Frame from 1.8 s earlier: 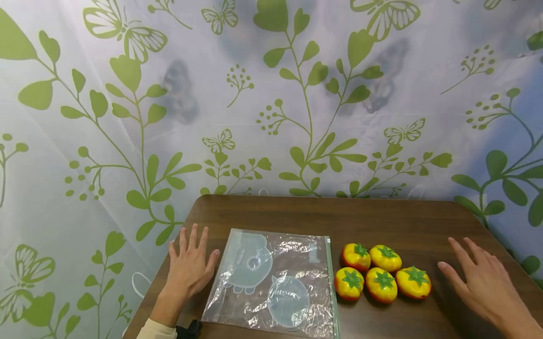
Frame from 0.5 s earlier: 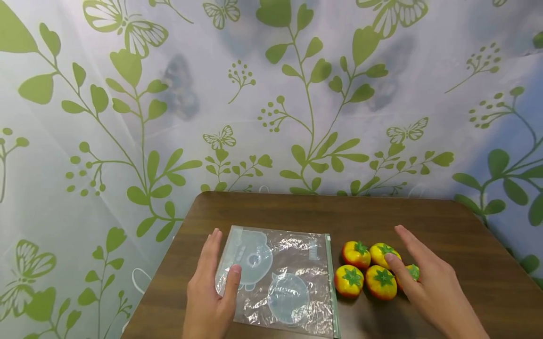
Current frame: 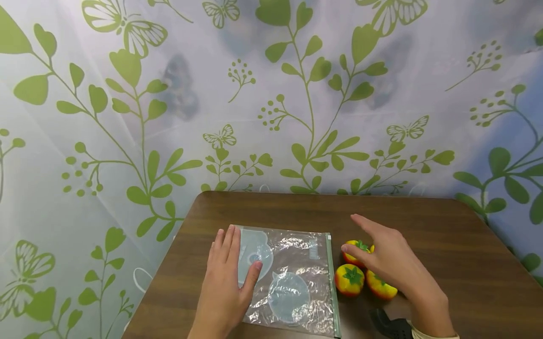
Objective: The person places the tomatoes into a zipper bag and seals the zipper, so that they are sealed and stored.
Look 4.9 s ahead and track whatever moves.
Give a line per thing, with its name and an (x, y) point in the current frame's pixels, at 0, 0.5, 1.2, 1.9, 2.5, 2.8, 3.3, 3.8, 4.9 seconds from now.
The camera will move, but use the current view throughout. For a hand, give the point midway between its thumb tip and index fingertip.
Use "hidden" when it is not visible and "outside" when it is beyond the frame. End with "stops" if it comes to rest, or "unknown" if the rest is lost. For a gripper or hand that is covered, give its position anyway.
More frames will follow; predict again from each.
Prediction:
clear plastic zipper bag: (274, 279) (274, 279) (275, 277) (271, 277) (268, 276) (268, 276) (266, 274) (263, 272) (259, 268)
left hand: (252, 247) (262, 259) (267, 276) (259, 275) (256, 276) (256, 276) (255, 278) (254, 276) (318, 284)
right hand: (351, 233) (334, 237) (328, 241) (331, 245) (333, 260) (327, 257) (319, 255) stops

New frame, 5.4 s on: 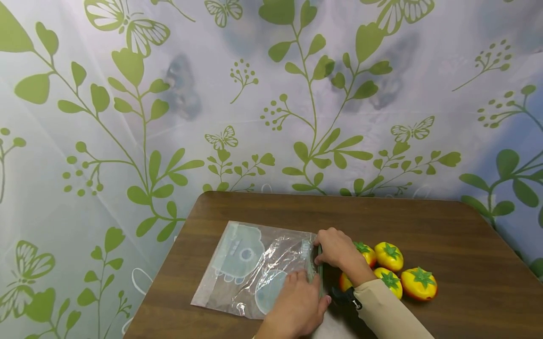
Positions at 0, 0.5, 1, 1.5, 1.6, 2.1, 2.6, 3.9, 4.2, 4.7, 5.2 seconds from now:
left hand: (328, 288) (315, 292) (316, 300) (309, 286) stops
right hand: (319, 256) (321, 260) (321, 262) (320, 255) (322, 255) (347, 258) (390, 261) (451, 282) (444, 281) (435, 282) (431, 282)

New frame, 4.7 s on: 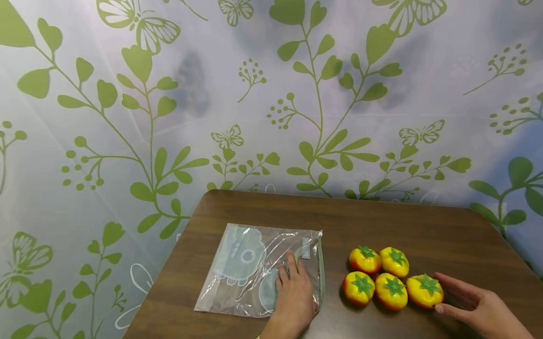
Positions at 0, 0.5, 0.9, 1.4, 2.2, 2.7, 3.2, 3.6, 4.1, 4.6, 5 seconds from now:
yellow-red tomato: (424, 291) (424, 290) (428, 290) (432, 288) (419, 275) (397, 264) (370, 259) (353, 256) (332, 259) (318, 264) (309, 264)
right hand: (440, 289) (436, 289) (440, 289) (444, 287) (431, 272) (408, 264) (380, 257) (362, 254) (339, 258) (324, 264) (312, 265)

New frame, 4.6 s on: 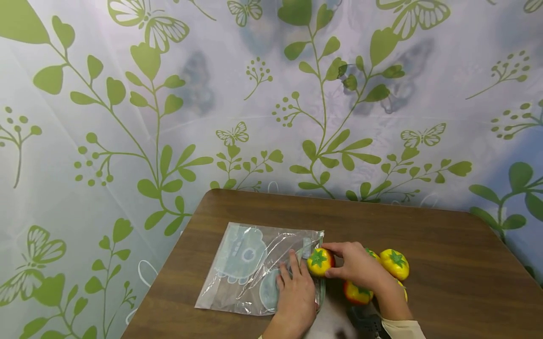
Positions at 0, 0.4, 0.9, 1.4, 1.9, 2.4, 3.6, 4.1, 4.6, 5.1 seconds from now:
yellow-red tomato: (320, 262) (310, 261) (307, 261) (291, 260) (281, 263) stops
left hand: (315, 284) (314, 281) (314, 280) (313, 275) (311, 276) (310, 272) (309, 273) (309, 272) (311, 277) (312, 278)
right hand: (325, 262) (314, 263) (315, 261) (305, 265) (304, 266) (339, 261) (407, 281) (408, 288) (405, 292) (404, 293)

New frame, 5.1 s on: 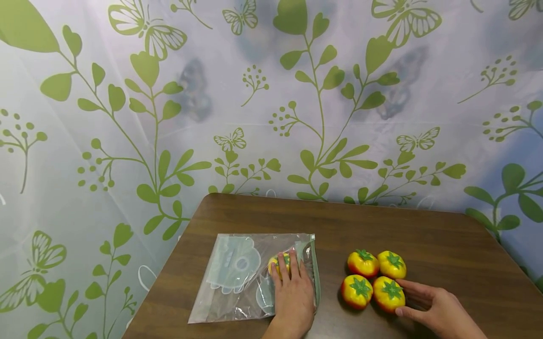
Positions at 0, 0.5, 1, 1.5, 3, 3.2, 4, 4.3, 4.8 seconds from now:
yellow-red tomato: (389, 295) (396, 298) (399, 291) (382, 275) (324, 260) (318, 263) (308, 269) (307, 270) (298, 268)
right hand: (402, 296) (408, 298) (411, 289) (396, 275) (332, 262) (326, 265) (314, 270) (313, 272) (304, 272)

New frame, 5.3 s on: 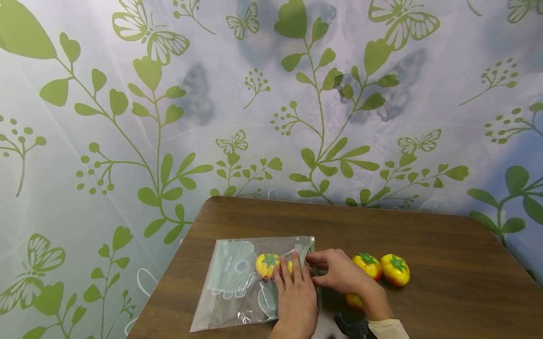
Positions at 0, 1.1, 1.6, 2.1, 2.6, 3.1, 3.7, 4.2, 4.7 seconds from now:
yellow-red tomato: (395, 269) (395, 269) (395, 269) (395, 269) (395, 269) (395, 269) (395, 273) (401, 277) (407, 278)
right hand: (309, 273) (339, 267) (374, 264) (403, 266) (420, 274) (414, 274) (405, 271) (409, 275) (416, 275)

